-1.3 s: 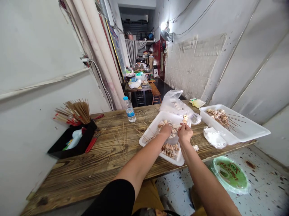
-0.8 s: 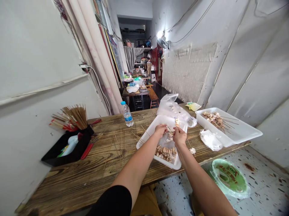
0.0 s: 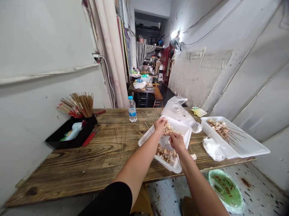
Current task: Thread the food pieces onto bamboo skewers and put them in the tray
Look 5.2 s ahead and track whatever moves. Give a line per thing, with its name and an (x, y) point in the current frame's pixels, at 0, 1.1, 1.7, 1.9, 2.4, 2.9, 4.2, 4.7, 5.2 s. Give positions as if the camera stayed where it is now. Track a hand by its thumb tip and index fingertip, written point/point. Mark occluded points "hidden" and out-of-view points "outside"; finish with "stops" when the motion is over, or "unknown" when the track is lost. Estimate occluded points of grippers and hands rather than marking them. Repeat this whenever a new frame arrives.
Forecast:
bamboo skewer with food pieces: (168, 128) (167, 129) (167, 129) (167, 129) (168, 129) (168, 129) (194, 128) (189, 126) (188, 127)
right hand: (169, 133)/(167, 134) (168, 134)/(166, 136) (168, 134)/(165, 136) (167, 135)/(165, 137) (169, 135)/(166, 137) (168, 134)/(165, 136) (188, 131)/(181, 128) (185, 131)/(184, 129) (185, 130)/(182, 129)

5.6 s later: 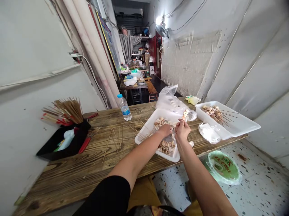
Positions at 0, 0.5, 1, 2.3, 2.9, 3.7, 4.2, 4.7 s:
bamboo skewer with food pieces: (185, 116) (174, 115) (163, 119) (163, 120) (164, 120) (188, 114) (183, 113) (167, 114)
left hand: (171, 133)/(171, 133) (168, 120)/(168, 118) (160, 112)/(161, 110) (158, 111)/(158, 111) (161, 112)/(162, 112) (172, 133)/(174, 133) (172, 124)/(172, 123) (162, 113)/(159, 112)
right hand: (182, 120)/(179, 120) (173, 120)/(170, 121) (165, 125)/(162, 126) (164, 125)/(161, 127) (165, 124)/(163, 126) (185, 118)/(180, 118) (180, 118)/(178, 120) (168, 121)/(166, 125)

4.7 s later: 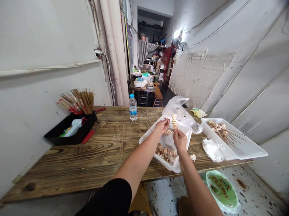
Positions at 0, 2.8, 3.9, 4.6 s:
bamboo skewer with food pieces: (175, 122) (215, 125) hidden hidden
left hand: (169, 120)/(166, 119) (174, 138)/(176, 140) (169, 130)/(170, 131) (169, 129)/(172, 129)
right hand: (175, 129)/(172, 133) (219, 127)/(217, 130) unknown

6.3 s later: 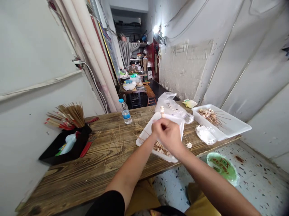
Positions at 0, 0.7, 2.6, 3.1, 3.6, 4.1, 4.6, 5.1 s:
bamboo skewer with food pieces: (162, 113) (171, 116) (203, 112) hidden hidden hidden hidden hidden
bamboo skewer with food pieces: hidden hidden hidden hidden (158, 131) (173, 118) (173, 119) (169, 120)
left hand: (165, 123)/(166, 126) (165, 123)/(166, 126) (163, 124)/(166, 123) (161, 136)/(157, 135) (153, 133)/(152, 132) (168, 125)/(170, 123) (171, 125)/(170, 125) (169, 121)/(168, 122)
right hand: (161, 121)/(158, 125) (169, 121)/(166, 123) (206, 114)/(204, 116) (193, 123)/(194, 126) (180, 138)/(181, 140) (168, 124)/(164, 124) (170, 124)/(169, 124) (167, 126)/(165, 127)

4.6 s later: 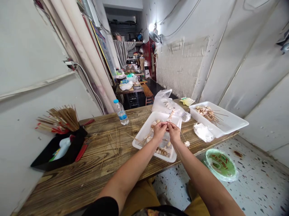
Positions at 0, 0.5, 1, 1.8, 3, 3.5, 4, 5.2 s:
bamboo skewer with food pieces: (170, 118) (165, 119) (162, 120) (175, 118) (162, 121) (160, 122) (174, 113) (168, 126)
left hand: (168, 124)/(167, 123) (166, 120)/(165, 121) (161, 116)/(162, 118) (169, 124)/(167, 125) (160, 111)/(160, 114) (159, 114)/(159, 114) (165, 121)/(166, 121) (162, 115)/(163, 116)
right hand: (167, 123)/(166, 122) (163, 125)/(162, 126) (161, 125)/(160, 127) (173, 121)/(173, 123) (163, 123)/(162, 126) (161, 125)/(160, 128) (171, 117)/(171, 118) (170, 130)/(169, 130)

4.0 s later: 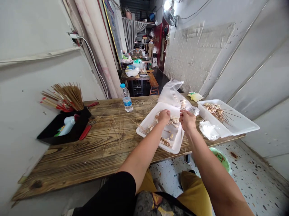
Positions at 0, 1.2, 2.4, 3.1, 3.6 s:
bamboo skewer with food pieces: (183, 107) (174, 119) stops
left hand: (171, 114)/(171, 114) (169, 107)/(170, 108) (168, 105)/(169, 108) stops
right hand: (179, 111)/(180, 111) (176, 124)/(175, 124) (173, 123)/(173, 124) (174, 123)/(172, 124) unknown

